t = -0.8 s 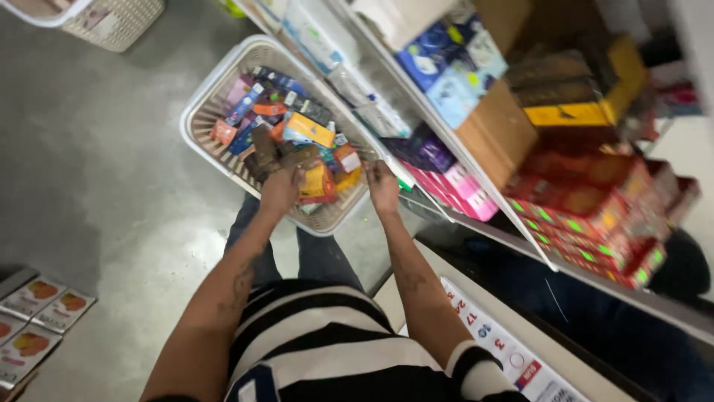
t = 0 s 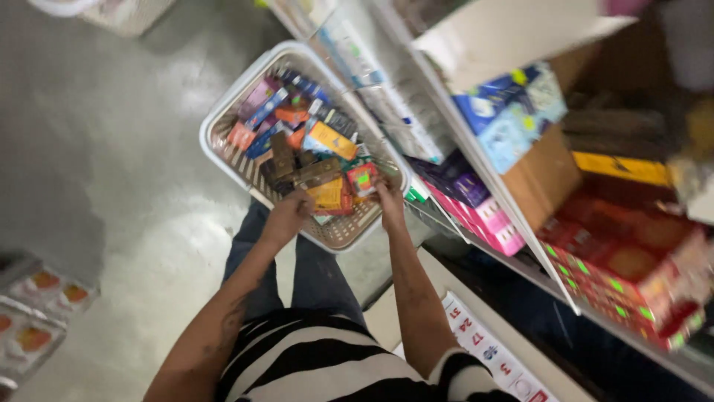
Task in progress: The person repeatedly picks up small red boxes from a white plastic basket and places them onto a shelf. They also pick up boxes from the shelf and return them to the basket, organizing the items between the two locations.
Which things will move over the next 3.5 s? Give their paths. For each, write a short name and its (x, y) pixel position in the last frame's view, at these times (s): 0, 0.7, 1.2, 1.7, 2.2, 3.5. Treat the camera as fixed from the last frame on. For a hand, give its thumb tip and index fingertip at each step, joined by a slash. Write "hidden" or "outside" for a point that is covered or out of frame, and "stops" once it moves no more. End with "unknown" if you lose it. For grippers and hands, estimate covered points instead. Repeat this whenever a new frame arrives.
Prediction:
small red box with green sticker: (363, 180) (567, 301) hidden hidden hidden hidden
left hand: (308, 203)/(308, 199) (531, 309)/(557, 247) (693, 261)/outside (677, 227)/(688, 220) (661, 235)/(697, 228) (612, 327)/(681, 290)
right hand: (377, 179)/(377, 175) (569, 345)/(644, 319) outside outside outside outside

